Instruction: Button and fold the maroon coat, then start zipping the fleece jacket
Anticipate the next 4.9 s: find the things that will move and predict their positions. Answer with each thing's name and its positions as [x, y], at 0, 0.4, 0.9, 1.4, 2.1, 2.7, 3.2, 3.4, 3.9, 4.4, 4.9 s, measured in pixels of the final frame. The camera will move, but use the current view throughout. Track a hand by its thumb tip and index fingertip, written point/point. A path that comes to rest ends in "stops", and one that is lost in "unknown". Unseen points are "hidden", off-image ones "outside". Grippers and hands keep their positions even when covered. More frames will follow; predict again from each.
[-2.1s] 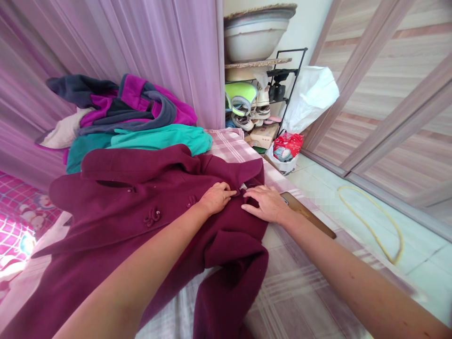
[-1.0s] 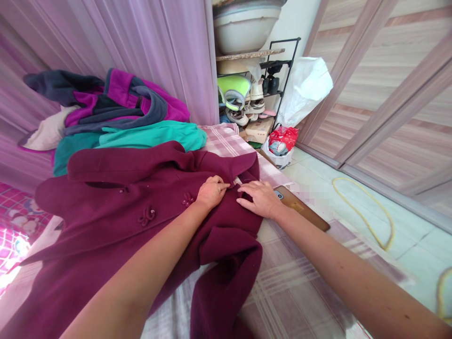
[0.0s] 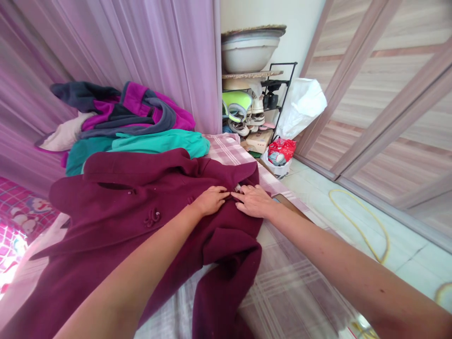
left hand: [224, 200]/[229, 195] [192, 215]/[197, 201] [192, 214]/[195, 201] [190, 203]/[192, 197] [190, 199]/[191, 193] [195, 208]/[200, 200] [195, 209]/[201, 202] [195, 209]/[200, 201] [193, 201]/[196, 195] [195, 203]/[199, 197] [196, 205]/[200, 199]
right hand: [235, 202]/[231, 194] [235, 204]/[232, 194] [232, 201]/[231, 194] [233, 195]/[231, 192] [234, 191]/[235, 193] [237, 192]/[239, 194] [237, 195]/[238, 196] [235, 193]/[236, 194] [235, 190]/[235, 193] [237, 192]/[238, 195] [236, 194]/[239, 197]

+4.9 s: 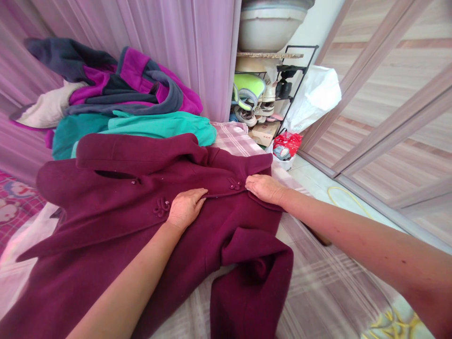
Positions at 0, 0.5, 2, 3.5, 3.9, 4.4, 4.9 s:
left hand: [205, 198]/[208, 192] [208, 195]/[211, 189] [218, 201]/[219, 193] [191, 204]/[195, 196] [192, 198]/[195, 195] [193, 200]/[194, 197] [193, 202]/[195, 198]
right hand: [248, 188]/[249, 191] [248, 181]/[249, 185] [249, 190]/[249, 193] [215, 198]/[212, 197] [213, 192]/[214, 195] [212, 193]/[216, 195] [215, 195]/[216, 198]

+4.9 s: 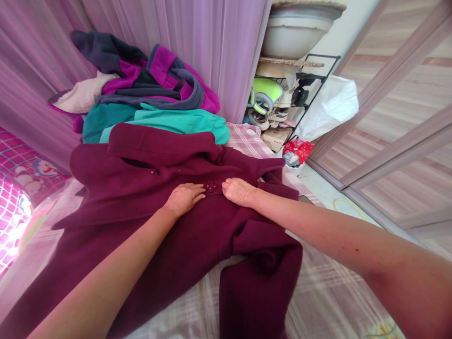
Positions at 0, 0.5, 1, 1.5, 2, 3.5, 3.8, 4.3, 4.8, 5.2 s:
left hand: [205, 195]/[206, 192] [195, 196]/[200, 187] [162, 210]/[170, 199] [142, 202]/[159, 196] [140, 207]/[158, 199] [136, 202]/[140, 200] [136, 201]/[139, 199] [139, 199]/[139, 199] [140, 208]/[144, 203] [102, 196]/[105, 185]
right hand: [226, 191]/[226, 194] [227, 191]/[227, 194] [196, 198]/[194, 198] [193, 194]/[194, 197] [192, 196]/[197, 199] [194, 193]/[191, 194] [195, 193]/[191, 195] [197, 193]/[196, 197] [198, 198]/[198, 201] [191, 194]/[195, 197]

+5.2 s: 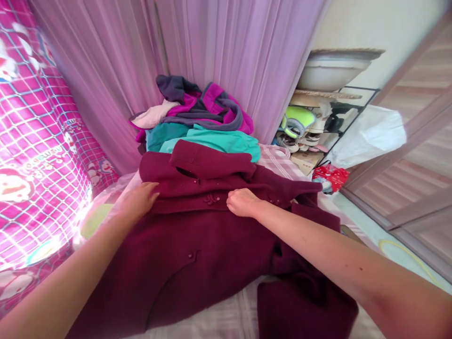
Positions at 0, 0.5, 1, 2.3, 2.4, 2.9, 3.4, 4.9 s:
maroon coat: [218, 214] [216, 213] [210, 208] [212, 211] stops
left hand: [159, 193]/[160, 185] [155, 195]/[154, 196] [162, 186]/[160, 179] [189, 205]/[193, 206] [188, 206]/[191, 207] [190, 206]/[193, 205] stops
right hand: [228, 203]/[230, 207] [215, 176]/[214, 179] [214, 169]/[213, 167] [212, 182]/[207, 179] [212, 183]/[207, 179] [213, 183]/[207, 180] [213, 187]/[208, 182] [215, 191]/[208, 185]

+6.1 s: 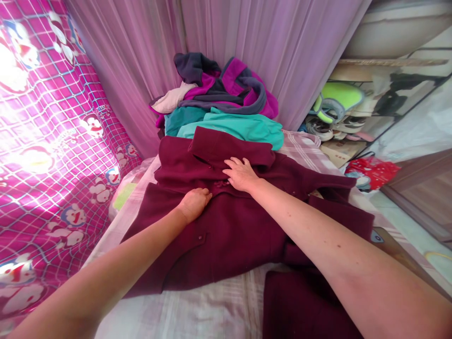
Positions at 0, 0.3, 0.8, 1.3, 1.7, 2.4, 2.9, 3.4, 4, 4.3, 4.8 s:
left hand: [208, 198]/[210, 200] [205, 195]/[209, 194] [204, 192]/[207, 192] [202, 193]/[206, 193] [200, 196]/[205, 194] [202, 194]/[204, 196] [199, 190]/[201, 189] [200, 192]/[203, 190] [198, 195]/[205, 193] [196, 200]/[206, 195] [194, 199]/[203, 193]

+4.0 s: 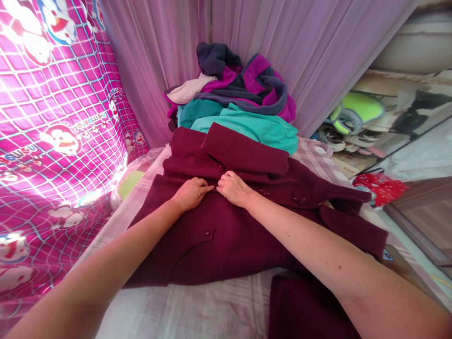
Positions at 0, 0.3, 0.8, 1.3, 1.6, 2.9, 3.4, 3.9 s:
left hand: [207, 190]/[214, 189] [204, 195]/[214, 191] [203, 193]/[211, 188] [194, 218]/[194, 204] [188, 246]/[190, 221] [174, 193]/[172, 185] [174, 210]/[176, 199] [176, 210]/[175, 195]
right hand: [217, 189]/[220, 193] [216, 190]/[219, 193] [221, 194]/[219, 194] [339, 215]/[326, 211] [348, 240]/[329, 225] [351, 223]/[344, 206] [360, 264]/[334, 257] [331, 187]/[334, 189]

